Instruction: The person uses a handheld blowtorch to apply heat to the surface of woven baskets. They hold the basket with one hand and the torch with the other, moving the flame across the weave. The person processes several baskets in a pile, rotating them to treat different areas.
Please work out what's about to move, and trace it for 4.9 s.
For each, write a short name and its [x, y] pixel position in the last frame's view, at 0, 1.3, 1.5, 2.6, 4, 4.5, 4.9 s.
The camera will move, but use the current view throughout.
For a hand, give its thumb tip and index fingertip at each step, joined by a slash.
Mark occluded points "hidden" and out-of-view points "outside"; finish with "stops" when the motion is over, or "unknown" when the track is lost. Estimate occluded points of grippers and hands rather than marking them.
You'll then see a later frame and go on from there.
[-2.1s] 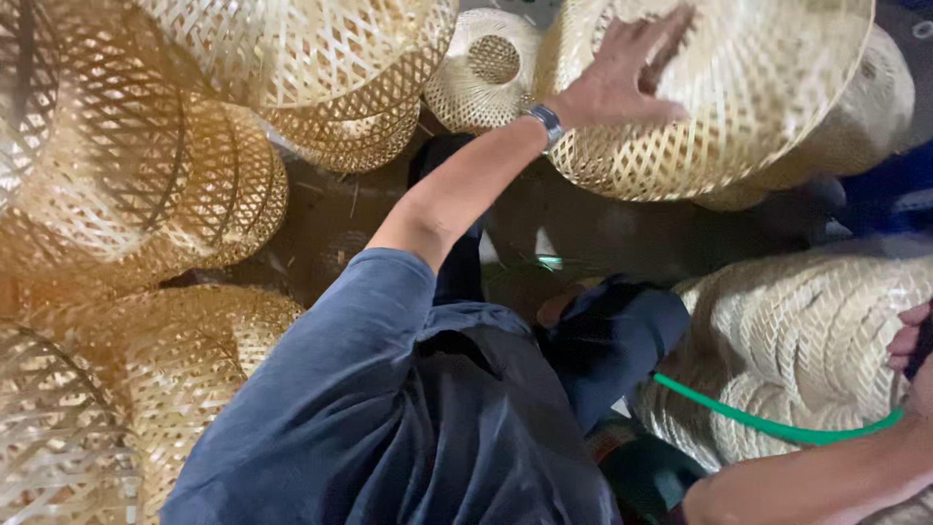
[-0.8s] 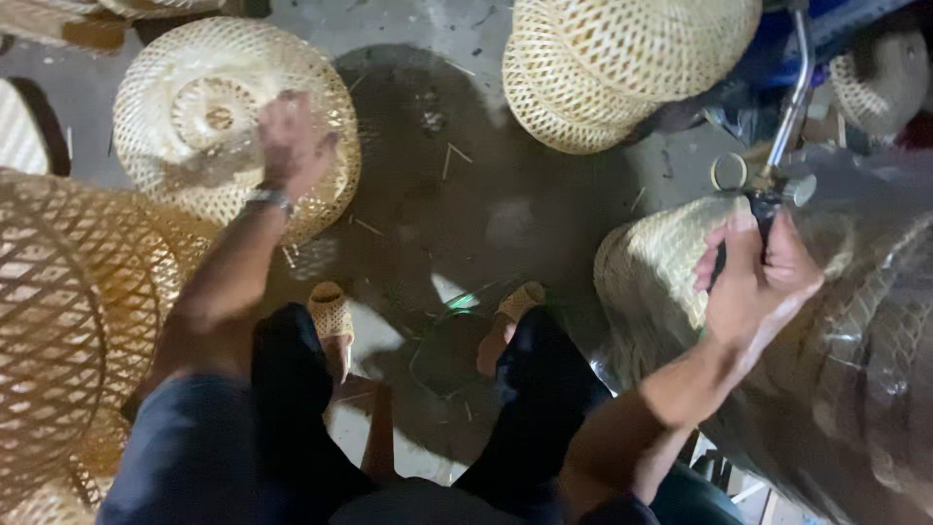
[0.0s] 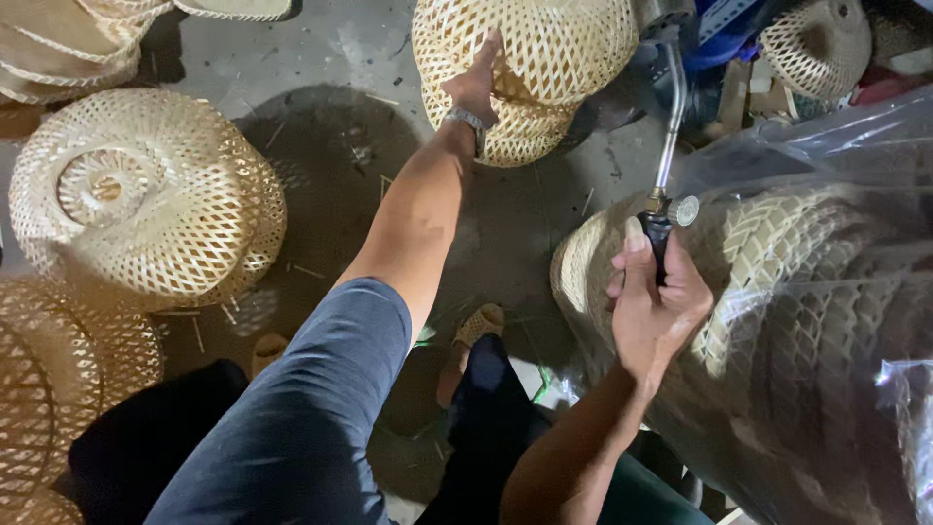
gas blowtorch with green hose: [668, 153] [652, 164] [648, 160] [473, 379] [455, 520] [480, 517] outside
round woven bamboo basket: [528, 36] [517, 66] [505, 78] [109, 218] outside outside outside
left hand: [496, 35]/[465, 76] [535, 94]/[523, 25] [517, 127]/[498, 52] [229, 122]/[162, 117] [5, 159]/[101, 139] [11, 174]/[68, 201] outside/[37, 207]
right hand: [637, 234]/[635, 223] [624, 230]/[624, 223] [621, 234]/[619, 227] [482, 472]/[500, 466] outside outside outside

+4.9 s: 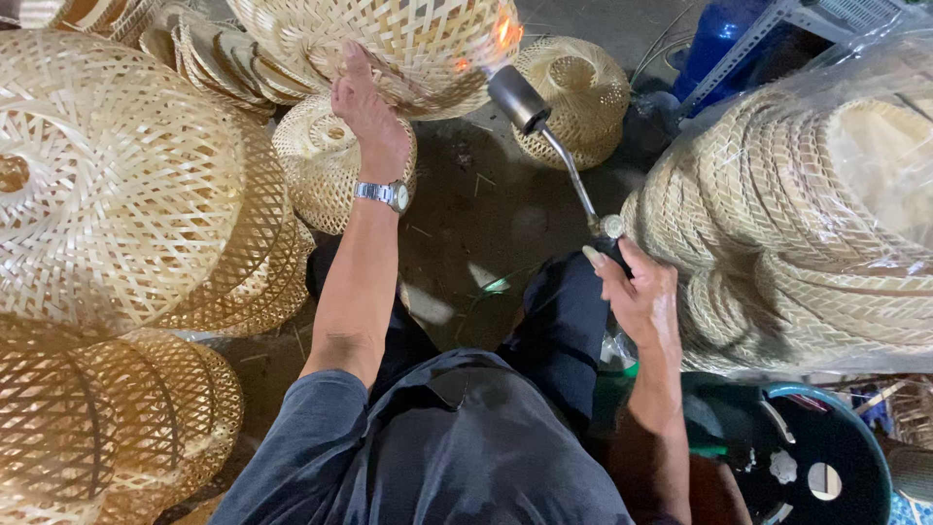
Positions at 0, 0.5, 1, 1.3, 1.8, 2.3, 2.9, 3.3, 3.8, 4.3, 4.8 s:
gas blowtorch with green hose: [579, 187] [575, 188] [568, 191] [576, 192] [567, 192] [561, 182] [561, 177] [575, 162] [557, 186] [570, 187] [587, 179]
round woven bamboo basket: [379, 32] [375, 35] [376, 60] [383, 61] [388, 43] [331, 31] [343, 41] [365, 38] [383, 29] [384, 39] [376, 29]
left hand: [355, 62]/[358, 82] [359, 55]/[360, 46] [355, 70]/[359, 92] [357, 70]/[358, 55] [324, 57]/[341, 59] [350, 68]/[354, 73] [360, 68]/[325, 48] [342, 62]/[355, 95] [326, 45]/[330, 36] [332, 42]/[347, 35] [341, 50]/[346, 60]
right hand: [590, 252]/[599, 252] [591, 262]/[589, 258] [579, 260]/[588, 260] [582, 256]/[589, 260] [584, 255]/[591, 254] [584, 257]/[585, 258] [582, 248]/[581, 248] [586, 231]/[590, 231] [580, 253]/[584, 258] [583, 253]/[586, 258] [588, 249]/[591, 247]

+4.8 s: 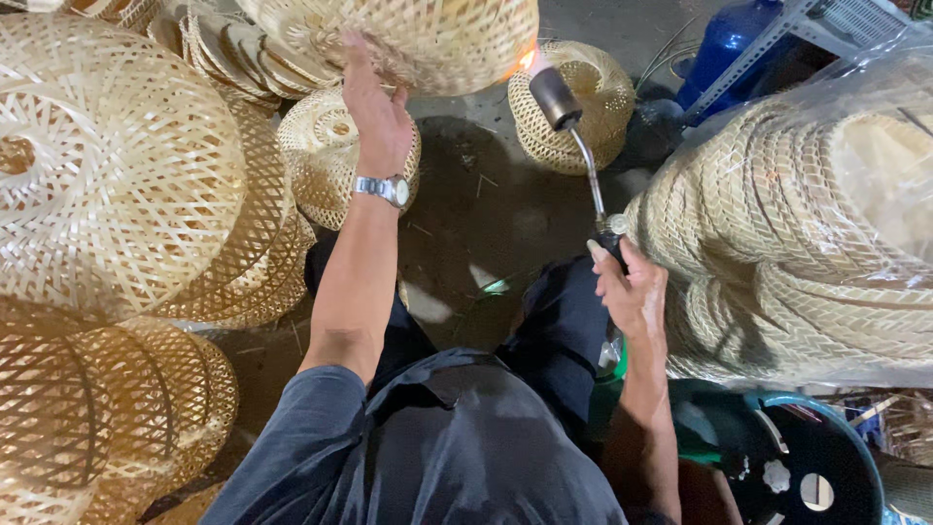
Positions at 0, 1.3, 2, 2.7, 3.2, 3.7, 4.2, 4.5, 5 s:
gas blowtorch with green hose: [595, 182] [579, 178] [602, 140] [649, 92] [650, 62] [740, 73] [771, 81] [746, 96] [707, 118]
round woven bamboo basket: [391, 23] [399, 28] [413, 22] [420, 32] [425, 34] [445, 51] [482, 116] [430, 116] [393, 82]
left hand: [354, 42]/[359, 53] [423, 59]/[386, 67] [458, 87]/[398, 66] [453, 108]/[431, 66] [426, 104]/[427, 95] [449, 126]/[418, 66] [392, 121]/[414, 110] [378, 125]/[404, 115] [351, 111]/[386, 93]
right hand: [593, 252]/[595, 250] [591, 251]/[595, 255] [615, 226]/[618, 223] [663, 177]/[673, 178] [683, 143]/[690, 148] [793, 168]/[787, 172] [832, 165]/[822, 184] [805, 171]/[795, 183] [766, 183]/[767, 212]

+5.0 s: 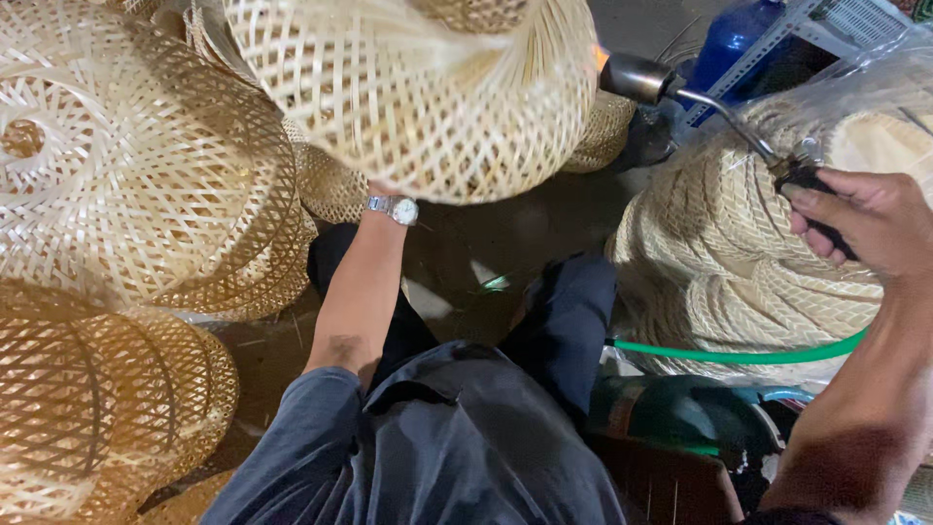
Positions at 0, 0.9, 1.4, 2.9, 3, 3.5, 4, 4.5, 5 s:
gas blowtorch with green hose: [736, 122] [688, 142] [688, 122] [637, 129] [654, 109] [639, 164] [636, 166] [707, 105] [715, 50]
round woven bamboo basket: [415, 73] [392, 39] [390, 76] [426, 92] [424, 89] hidden hidden hidden hidden
left hand: [373, 101]/[408, 83] [325, 70]/[364, 34] [347, 89]/[392, 62] [362, 107]/[402, 85] [359, 107]/[390, 83] unknown
right hand: [794, 192]/[793, 221] [759, 224]/[745, 224] [735, 188]/[732, 209] [737, 196]/[729, 202] [737, 180]/[737, 200] [733, 230]/[724, 241] [729, 228]/[716, 229] [768, 165]/[760, 180] [777, 116]/[769, 126]

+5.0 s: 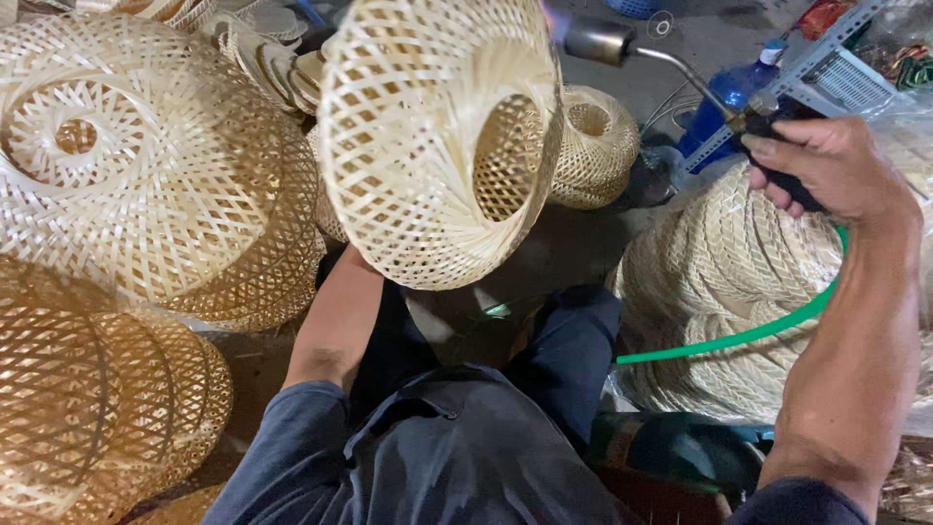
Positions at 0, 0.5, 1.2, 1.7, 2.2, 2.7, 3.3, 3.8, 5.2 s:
gas blowtorch with green hose: [700, 85] [694, 117] [710, 131] [654, 171] [651, 111] [651, 137] [692, 134] [644, 197] [688, 141]
right hand: [755, 147]/[749, 157] [755, 167]/[749, 184] [771, 186]/[763, 200] [720, 235]/[708, 235] [704, 166]/[695, 166] [735, 196]/[726, 207] [751, 185]/[743, 193] [707, 254]/[695, 260] [738, 194]/[729, 202]

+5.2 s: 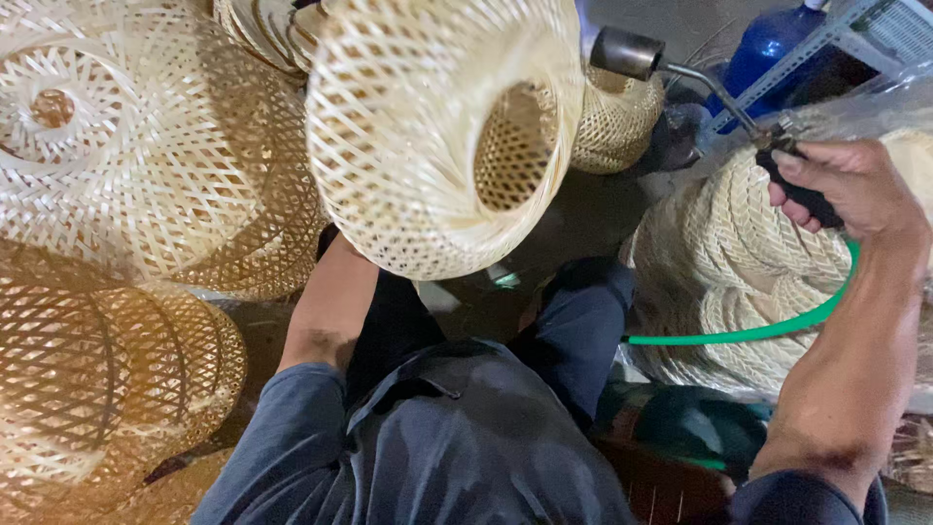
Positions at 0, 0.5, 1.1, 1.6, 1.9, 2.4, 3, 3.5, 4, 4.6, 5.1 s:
gas blowtorch with green hose: [729, 102] [667, 188] [664, 153] [667, 173] [689, 133] [740, 96] [693, 147] [672, 166] [682, 124] [647, 127] [628, 135]
round woven bamboo basket: [445, 124] [422, 92] [444, 102] [447, 85] [447, 81] [478, 120] [408, 91] [455, 88] [464, 83] [424, 84] [420, 63]
left hand: [373, 112]/[424, 106] [377, 101]/[417, 91] [377, 99]/[405, 77] [386, 81]/[402, 64] [415, 82]/[373, 58] [409, 105]/[431, 80] [367, 97]/[404, 81] [427, 90]/[387, 69] [500, 141]/[458, 96] [482, 93]/[444, 102] [467, 81]/[420, 88]
right hand: [784, 162]/[773, 170] [726, 245]/[716, 248] [737, 208]/[725, 204] [719, 231]/[708, 229] [745, 201]/[733, 204] [813, 166]/[797, 163] [765, 215]/[750, 210] [736, 233]/[723, 233] [728, 196]/[726, 208] [683, 196]/[681, 191] [671, 207]/[667, 204]

